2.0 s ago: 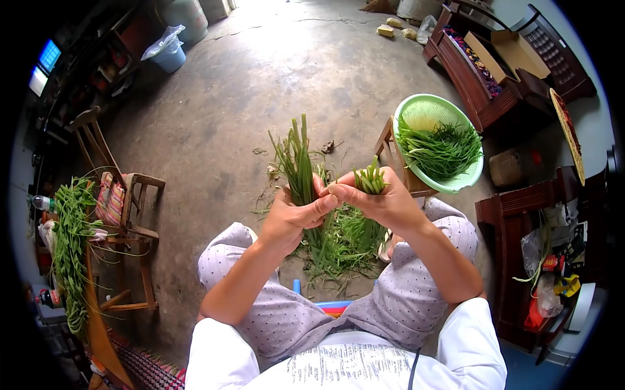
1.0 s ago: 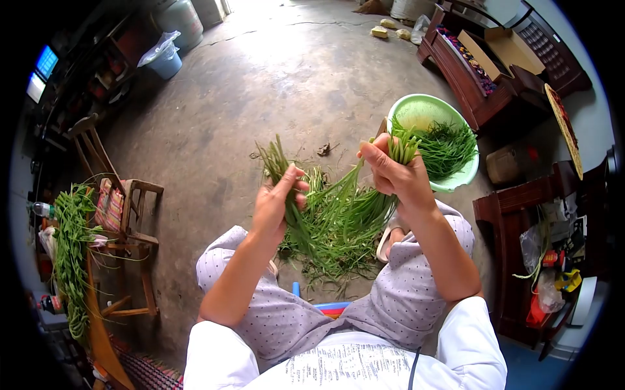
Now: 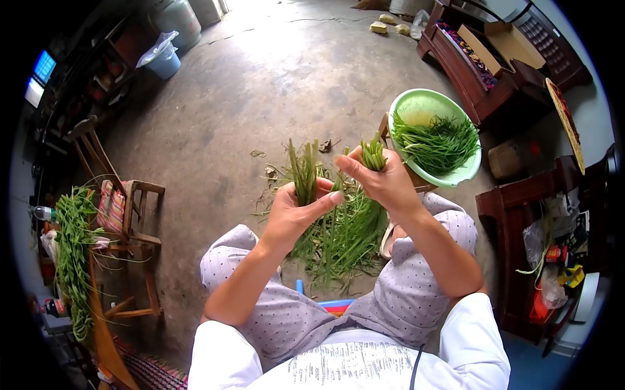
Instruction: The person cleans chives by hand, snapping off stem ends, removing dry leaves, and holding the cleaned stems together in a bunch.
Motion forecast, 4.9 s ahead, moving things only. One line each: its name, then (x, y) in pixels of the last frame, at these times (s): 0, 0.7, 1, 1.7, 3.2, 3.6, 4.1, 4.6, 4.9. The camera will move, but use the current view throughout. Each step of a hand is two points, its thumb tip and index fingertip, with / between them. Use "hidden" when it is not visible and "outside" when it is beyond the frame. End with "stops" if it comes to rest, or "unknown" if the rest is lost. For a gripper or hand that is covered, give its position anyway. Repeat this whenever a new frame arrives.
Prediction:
thin bunch of untrimmed chives: (306, 190) (297, 199) (304, 199) (297, 193) (269, 189) (262, 190) (296, 196) (291, 203) (299, 204)
thick bunch of trimmed chives: (374, 181) (405, 174) (384, 189) (388, 182) (414, 173) (404, 177) (370, 189) (403, 174) (372, 192)
left hand: (335, 196)/(332, 185) (324, 206)/(323, 200) (328, 208)/(328, 197) (321, 197)/(327, 199) (284, 177)/(293, 182) (278, 173)/(282, 178) (328, 195)/(326, 185) (313, 200)/(316, 195) (322, 203)/(326, 195)
right hand: (340, 162)/(350, 173) (381, 136)/(378, 140) (344, 185)/(348, 183) (353, 170)/(351, 168) (404, 120)/(399, 133) (384, 137)/(384, 153) (334, 181)/(338, 179) (376, 138)/(374, 138) (334, 180)/(336, 176)

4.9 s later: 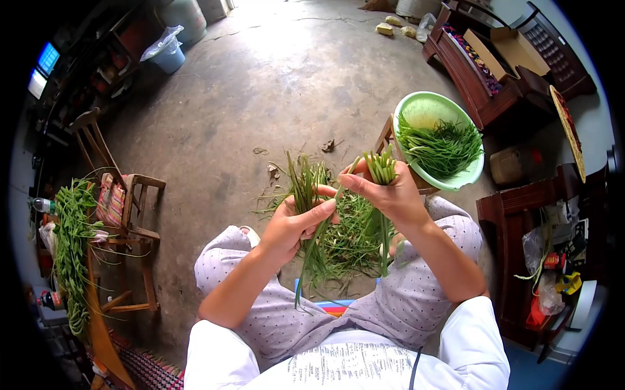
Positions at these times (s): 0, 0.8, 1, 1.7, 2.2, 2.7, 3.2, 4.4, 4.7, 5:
thin bunch of untrimmed chives: (306, 203) (302, 201) (306, 201) (320, 201) (273, 195) (293, 196) (308, 197) (340, 198) stops
thick bunch of trimmed chives: (380, 193) (397, 181) (394, 186) (375, 191) (418, 174) (412, 172) (410, 172) (392, 174) (391, 175) (387, 176)
left hand: (329, 203)/(333, 195) (321, 198)/(330, 207) (326, 200)/(335, 203) (338, 207)/(354, 206) (282, 174)/(294, 174) (304, 189)/(324, 188) (334, 202)/(342, 207) (360, 208)/(365, 194) (367, 210)/(371, 198) (370, 207)/(369, 199)
right hand: (342, 180)/(344, 176) (367, 163)/(362, 157) (361, 169)/(355, 165) (340, 174)/(344, 184) (435, 113)/(422, 117) (417, 121)/(409, 130) (423, 112)/(416, 119) (403, 118)/(396, 126) (400, 120)/(393, 128) (393, 122)/(385, 130)

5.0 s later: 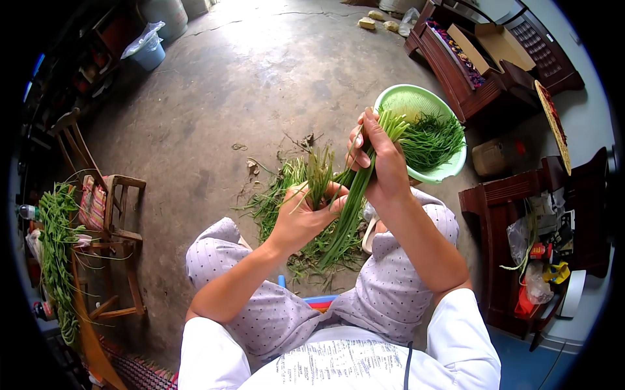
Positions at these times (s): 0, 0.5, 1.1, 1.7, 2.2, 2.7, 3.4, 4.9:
thin bunch of untrimmed chives: (317, 192) (292, 197) (296, 205) (235, 193) (288, 203) (250, 200) (272, 194) (274, 195)
thick bunch of trimmed chives: (364, 169) (399, 163) (361, 185) (397, 176) (350, 190) (378, 178) (354, 187) (372, 183)
left hand: (348, 201)/(347, 193) (324, 210)/(322, 201) (313, 210)/(334, 216) (245, 177)/(257, 175) (298, 199)/(323, 202) (240, 166)/(253, 171) (304, 189)/(304, 187) (303, 196)/(308, 197)
right hand: (370, 114)/(362, 122) (419, 102)/(405, 110) (323, 173)/(324, 175) (371, 144)/(363, 136) (314, 177)/(314, 181) (348, 146)/(353, 150) (317, 188)/(320, 184) (335, 168)/(331, 158)

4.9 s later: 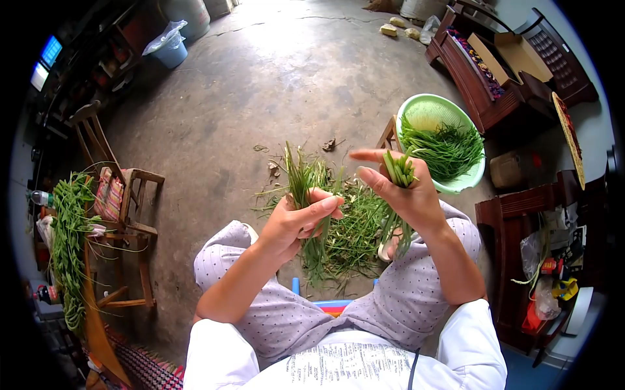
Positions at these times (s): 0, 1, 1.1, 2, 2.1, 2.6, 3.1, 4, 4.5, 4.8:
thin bunch of untrimmed chives: (302, 199) (314, 205) (315, 205) (311, 203) (298, 202) (255, 202) (300, 207) (288, 203) (274, 197) (295, 198)
thick bunch of trimmed chives: (398, 191) (390, 181) (378, 190) (399, 185) (412, 178) (429, 172) (396, 184) (419, 176) (411, 182) (391, 187)
left hand: (331, 201)/(335, 202) (348, 219)/(350, 213) (348, 219)/(350, 213) (329, 196)/(345, 206) (312, 187)/(324, 199) (257, 175)/(266, 180) (316, 209)/(332, 211) (288, 170)/(299, 179) (281, 167)/(285, 167) (309, 177)/(308, 185)
right hand: (364, 175)/(360, 165) (384, 146)/(377, 170) (355, 164)/(354, 177) (379, 146)/(376, 151) (406, 130)/(396, 135) (458, 112)/(443, 116) (383, 151)/(374, 160) (423, 125)/(413, 126) (399, 143)/(394, 145) (364, 157)/(359, 161)

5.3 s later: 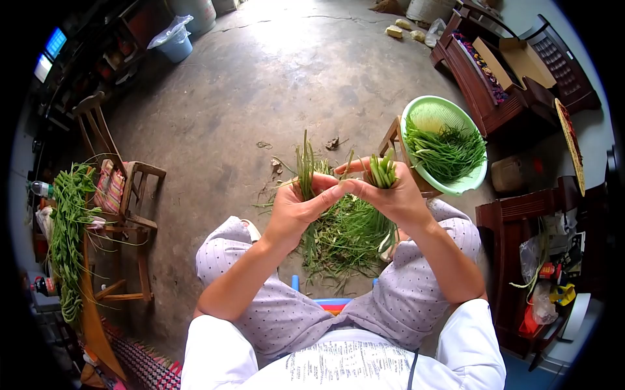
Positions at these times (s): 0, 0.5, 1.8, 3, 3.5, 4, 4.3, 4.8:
thin bunch of untrimmed chives: (307, 187) (307, 189) (311, 201) (309, 201) stops
thick bunch of trimmed chives: (383, 193) (386, 190) (389, 192) (384, 194) (381, 196) (395, 189) (401, 186) (411, 181)
left hand: (340, 188)/(341, 185) (338, 193)/(341, 191) (331, 193)/(336, 202) (331, 193)/(335, 200) (327, 193)/(338, 199) (328, 196)/(337, 201) stops
right hand: (348, 179)/(345, 174) (351, 188)/(358, 187) (354, 184)/(356, 178) (348, 192)/(346, 183) (353, 195)/(348, 178) (366, 184)/(362, 171) (368, 178)/(366, 168) (389, 154)/(382, 149)

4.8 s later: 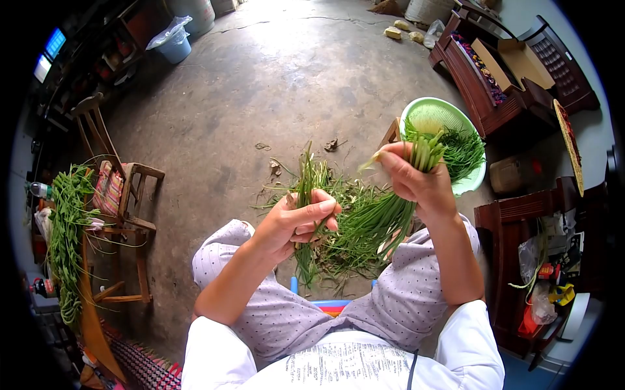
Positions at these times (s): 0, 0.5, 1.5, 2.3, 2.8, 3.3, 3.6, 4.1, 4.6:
thin bunch of untrimmed chives: (305, 203) (306, 200) (325, 206) (293, 198) (311, 196) (309, 197) (312, 198) stops
thick bunch of trimmed chives: (410, 184) (400, 193) (399, 186) (413, 186) (388, 195) (421, 181) (402, 191) (390, 196) (410, 185)
left hand: (327, 202)/(335, 208) (334, 201)/(338, 203) (348, 207)/(357, 212) (312, 185)/(316, 182) (341, 193)/(343, 196) (337, 197)/(338, 199) (339, 198)/(340, 202) (347, 205)/(347, 199) (342, 202)/(343, 205)
right hand: (389, 157)/(381, 153) (363, 184)/(360, 172) (376, 155)/(368, 151) (392, 153)/(388, 155) (357, 182)/(355, 175) (405, 143)/(402, 146) (365, 188)/(362, 171) (353, 193)/(352, 193) (381, 163)/(378, 170)

